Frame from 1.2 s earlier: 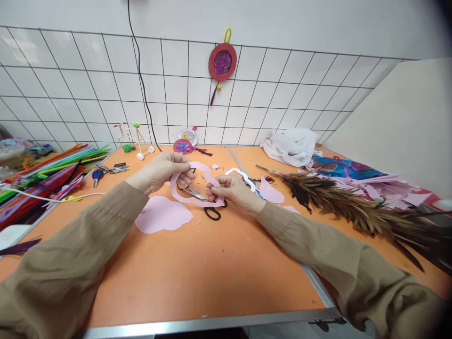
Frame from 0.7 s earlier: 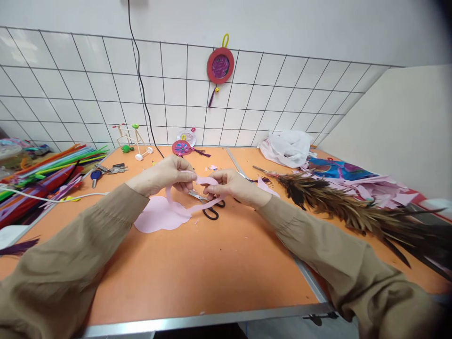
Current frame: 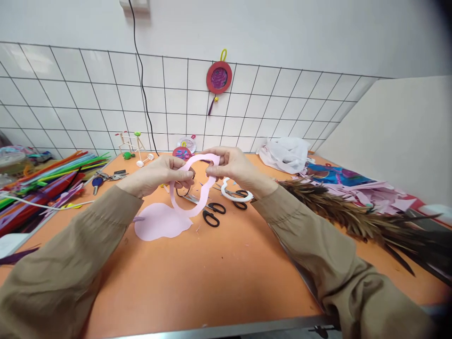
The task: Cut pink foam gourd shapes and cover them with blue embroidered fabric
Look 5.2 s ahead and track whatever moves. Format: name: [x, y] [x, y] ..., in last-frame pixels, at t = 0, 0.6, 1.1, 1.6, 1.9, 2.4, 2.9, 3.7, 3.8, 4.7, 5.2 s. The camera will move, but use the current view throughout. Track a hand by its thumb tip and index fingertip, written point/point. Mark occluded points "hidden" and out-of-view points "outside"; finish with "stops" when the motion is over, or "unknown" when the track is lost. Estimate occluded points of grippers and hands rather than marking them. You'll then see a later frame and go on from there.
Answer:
pink foam gourd outline: [194, 185] [194, 186] [197, 192] [197, 189] [195, 191] [187, 199] [180, 192] [188, 182] [198, 185] [180, 211] [189, 211]
large black-handled scissors: [206, 209] [206, 209] [206, 209] [206, 209] [206, 209] [206, 209] [206, 209] [206, 209] [206, 209] [207, 214] [219, 207]
left hand: [199, 176]/[196, 181] [205, 174]/[200, 182] [204, 167]/[201, 179] [201, 166]/[199, 176] [196, 168]/[195, 169] [203, 173]/[196, 179] [194, 164]/[188, 171] [191, 145]/[191, 172] [196, 154]/[194, 176] [197, 204]/[192, 214] [204, 206]/[199, 215]
right hand: [203, 173]/[197, 159] [205, 178]/[192, 154] [206, 168]/[198, 154] [204, 175]/[198, 169] [202, 176]/[196, 169] [196, 186]/[192, 181] [196, 193]/[197, 196] [202, 173]/[200, 176] [205, 173]/[198, 169] [210, 221]/[207, 215] [225, 213]/[218, 207]

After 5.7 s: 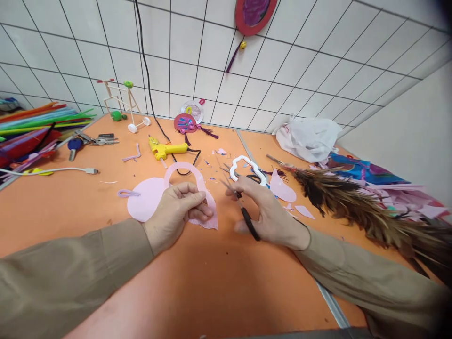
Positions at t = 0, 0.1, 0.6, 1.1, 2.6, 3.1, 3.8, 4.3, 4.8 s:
pink foam gourd outline: [191, 195] [192, 195] [189, 175] [188, 163] [199, 164] [200, 167] [202, 169] [211, 159] [207, 170]
large black-handled scissors: [240, 204] [238, 204] [225, 182] [216, 170] [220, 180] [221, 180] [222, 179] [229, 166] [221, 177]
left hand: [215, 192]/[202, 202] [214, 192]/[202, 201] [209, 172]/[201, 180] [205, 161]/[200, 169] [215, 170]/[208, 172] [215, 169]/[208, 172] [218, 168]/[209, 174] [219, 169]/[211, 174] [215, 165]/[210, 175]
right hand: [227, 221]/[229, 199] [225, 220]/[229, 205] [212, 192]/[218, 193] [207, 181]/[215, 182] [219, 189]/[216, 192] [220, 189]/[212, 194] [217, 187]/[210, 192] [220, 178]/[219, 178] [214, 185]/[215, 188]

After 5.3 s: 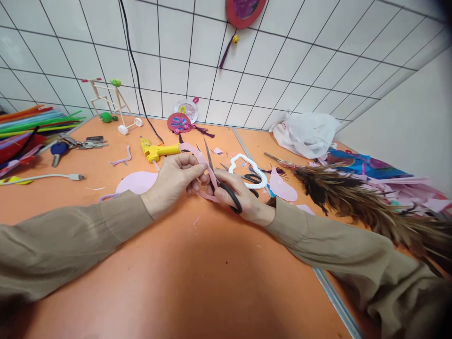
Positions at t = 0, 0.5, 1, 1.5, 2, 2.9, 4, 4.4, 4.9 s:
large black-handled scissors: [217, 180] [219, 181] [219, 181] [219, 182] [218, 180] [223, 171] stops
left hand: [209, 165]/[202, 175] [211, 168]/[204, 176] [208, 169]/[198, 176] [208, 170]/[198, 175] [209, 167]/[199, 178] [209, 164]/[202, 175] [207, 159]/[199, 173] [206, 160]/[198, 173] [206, 156]/[197, 171]
right hand: [212, 191]/[213, 192] [218, 190]/[208, 192] [217, 192]/[219, 195] [215, 191]/[222, 196] [212, 192]/[213, 193] [211, 186]/[215, 182] [232, 170]/[218, 189] [231, 172]/[215, 179] [214, 181]/[216, 182]

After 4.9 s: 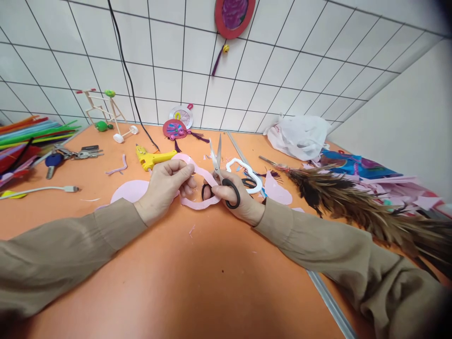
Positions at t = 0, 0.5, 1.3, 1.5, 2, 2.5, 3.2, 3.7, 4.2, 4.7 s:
pink foam gourd outline: [197, 182] [194, 178] [188, 171] [184, 168] [177, 161] [177, 164] [194, 147] [203, 152] [198, 145] [182, 145]
large black-handled scissors: [219, 176] [219, 175] [220, 170] [221, 169] [218, 165] [225, 156] [228, 147] [231, 146] [232, 142] [235, 142]
left hand: [199, 165]/[191, 180] [196, 161]/[189, 175] [189, 153]/[184, 172] [187, 151]/[181, 167] [179, 145]/[173, 155] [177, 149]/[173, 155] [185, 129]/[189, 146] [199, 139]/[206, 137] [206, 147]/[199, 121] [213, 164]/[209, 129]
right hand: [208, 189]/[211, 189] [208, 184]/[207, 186] [223, 172]/[210, 179] [217, 174]/[214, 181] [216, 169]/[210, 170] [210, 165]/[215, 151] [210, 155]/[212, 148] [210, 156]/[214, 145] [211, 156]/[215, 145] [216, 160]/[216, 145]

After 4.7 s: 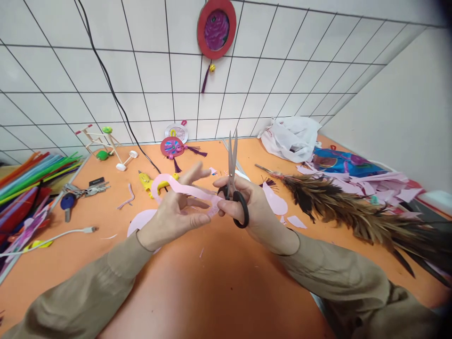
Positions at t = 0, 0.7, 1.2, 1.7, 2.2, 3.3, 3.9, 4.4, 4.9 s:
pink foam gourd outline: [186, 194] [179, 196] [177, 193] [174, 191] [172, 191] [170, 190] stops
large black-handled scissors: [232, 186] [219, 189] [216, 204] stops
left hand: [215, 216]/[207, 174] [201, 190]/[195, 204] [197, 187]/[190, 203] [196, 186]/[187, 202] [197, 186]/[186, 202] [194, 185]/[185, 201] [191, 184]/[181, 200] [191, 183]/[180, 199] [191, 182]/[178, 203]
right hand: [217, 204]/[215, 188] [221, 204]/[208, 201] [223, 216]/[205, 218] [220, 219]/[206, 217] [215, 220]/[206, 216] [214, 221]/[205, 215] [217, 221]/[207, 216] [213, 223]/[207, 217] [209, 224]/[207, 216]

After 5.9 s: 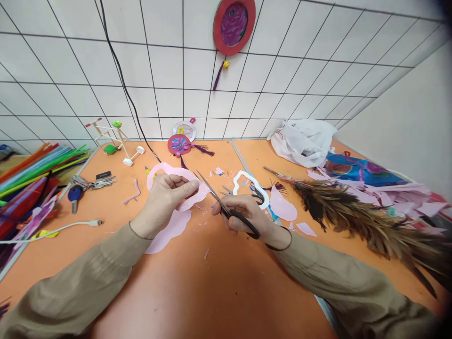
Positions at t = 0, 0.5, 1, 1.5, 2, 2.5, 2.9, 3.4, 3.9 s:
pink foam gourd outline: [178, 186] [178, 187] [177, 187] [177, 187] [177, 187] [177, 187] [177, 187] [177, 189] [192, 208]
large black-handled scissors: [224, 206] [223, 206] [223, 206] [222, 206] [222, 207] [222, 207] [221, 202] [211, 222] [210, 235]
left hand: [201, 183]/[186, 200] [201, 182]/[186, 200] [202, 182]/[187, 200] [200, 182]/[184, 201] [201, 182]/[184, 200] [199, 181]/[183, 201] [202, 181]/[189, 198] [198, 175]/[201, 181] [220, 215]/[216, 180]
right hand: [228, 224]/[215, 218] [217, 224]/[215, 216] [218, 224]/[216, 216] [217, 225]/[215, 217] [216, 223]/[216, 218] [217, 223]/[214, 217] [215, 216]/[211, 209] [222, 226]/[219, 223] [214, 239]/[211, 230]

